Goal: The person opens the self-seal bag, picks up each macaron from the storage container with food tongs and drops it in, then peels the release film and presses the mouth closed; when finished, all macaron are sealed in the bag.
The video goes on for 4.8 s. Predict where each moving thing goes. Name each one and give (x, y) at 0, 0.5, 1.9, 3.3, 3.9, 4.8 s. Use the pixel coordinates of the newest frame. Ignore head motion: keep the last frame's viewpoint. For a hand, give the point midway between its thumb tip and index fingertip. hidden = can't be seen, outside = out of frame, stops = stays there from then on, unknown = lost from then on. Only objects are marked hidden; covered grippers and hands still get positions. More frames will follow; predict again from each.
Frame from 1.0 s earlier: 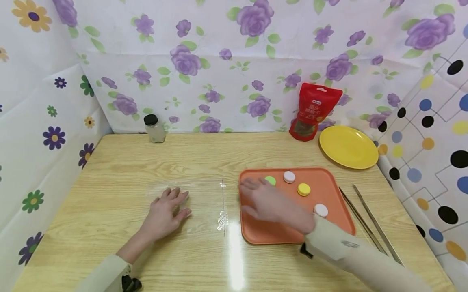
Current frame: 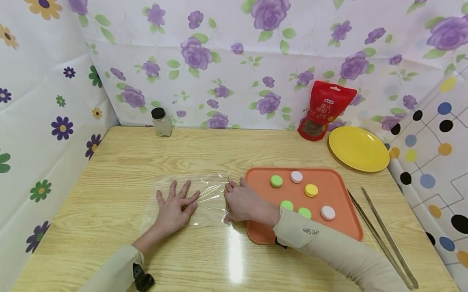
clear self-seal plastic bag: (195, 203) (195, 204) (205, 202) (206, 202) (204, 201) (197, 203)
metal food tongs: (382, 236) (382, 236) (394, 233) (389, 239) (379, 232) (269, 195)
pale pink macaron: (328, 213) (328, 213) (328, 213) (330, 211) (321, 207) (219, 197)
right hand: (222, 204) (222, 204) (374, 218) (368, 228) (356, 223) (254, 194)

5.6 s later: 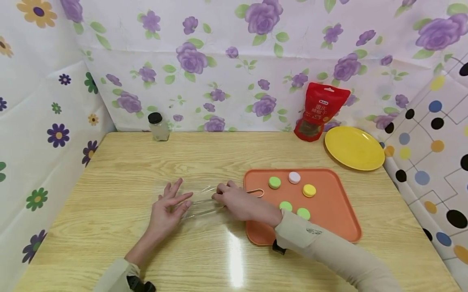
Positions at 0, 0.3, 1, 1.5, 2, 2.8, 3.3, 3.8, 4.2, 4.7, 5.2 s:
metal food tongs: (219, 201) (216, 203) (243, 200) (325, 200) (362, 209) (357, 208) (357, 208) (341, 203) (296, 200) (250, 200) (231, 201)
yellow macaron: (309, 190) (309, 190) (309, 190) (309, 190) (309, 190) (309, 190) (308, 191) (291, 190) (250, 197) (207, 205) (190, 204)
right hand: (217, 202) (213, 204) (239, 199) (311, 197) (343, 202) (340, 203) (340, 204) (324, 200) (283, 198) (240, 200) (222, 200)

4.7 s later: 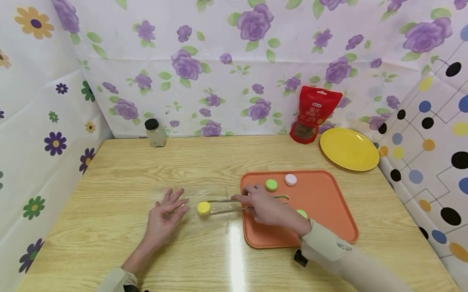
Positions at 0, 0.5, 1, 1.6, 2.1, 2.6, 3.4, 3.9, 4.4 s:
metal food tongs: (247, 203) (228, 204) (218, 205) (232, 205) (291, 203) (336, 201) (336, 197) (334, 197) (325, 198)
yellow macaron: (204, 208) (187, 208) (180, 209) stops
pale pink macaron: (290, 179) (290, 179) (290, 179) (290, 179) (290, 179) (290, 179) (291, 180) (290, 181) (279, 185)
right hand: (237, 203) (219, 203) (208, 203) (224, 204) (278, 198) (323, 196) (323, 194) (318, 192) (308, 195)

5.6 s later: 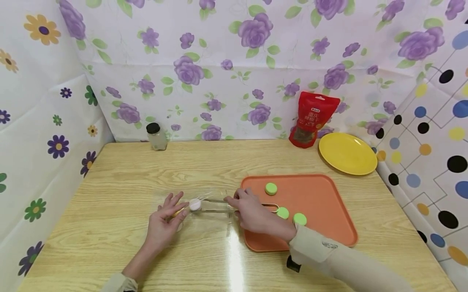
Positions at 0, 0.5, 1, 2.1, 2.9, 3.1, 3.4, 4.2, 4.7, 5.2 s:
metal food tongs: (238, 206) (227, 205) (222, 204) (293, 214) (351, 233) (353, 232) (350, 233) (349, 232) (315, 217) (276, 209)
pale pink macaron: (195, 205) (186, 199) stops
green macaron: (300, 219) (300, 219) (300, 219) (300, 219) (300, 219) (300, 219) (300, 220) (298, 217) (267, 211) (231, 211)
right hand: (228, 205) (218, 204) (212, 202) (280, 212) (332, 226) (335, 227) (334, 228) (331, 228) (301, 216) (265, 207)

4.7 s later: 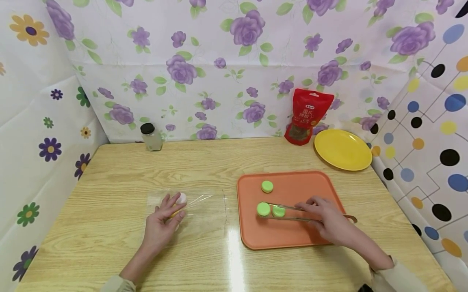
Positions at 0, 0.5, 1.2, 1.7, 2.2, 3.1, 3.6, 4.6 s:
metal food tongs: (311, 214) (272, 207) (238, 208) (226, 214) (223, 214) (297, 208) (325, 215) (325, 218)
green macaron: (263, 209) (227, 210) (195, 220) (184, 230) (182, 234) stops
right hand: (297, 213) (261, 206) (230, 207) (220, 213) (219, 214) (285, 207) (310, 214) (311, 216)

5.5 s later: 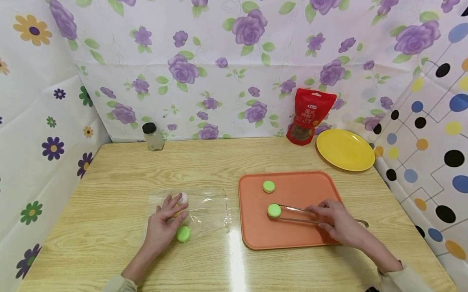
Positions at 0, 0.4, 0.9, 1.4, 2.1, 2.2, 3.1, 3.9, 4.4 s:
metal food tongs: (322, 217) (300, 213) (262, 208) (239, 208) (229, 211) (230, 211) (296, 196) (312, 195) (312, 195)
green macaron: (274, 211) (254, 210) (218, 212) (195, 215) (187, 219) stops
right hand: (308, 215) (286, 211) (252, 207) (230, 206) (220, 210) (222, 210) (285, 194) (300, 193) (299, 193)

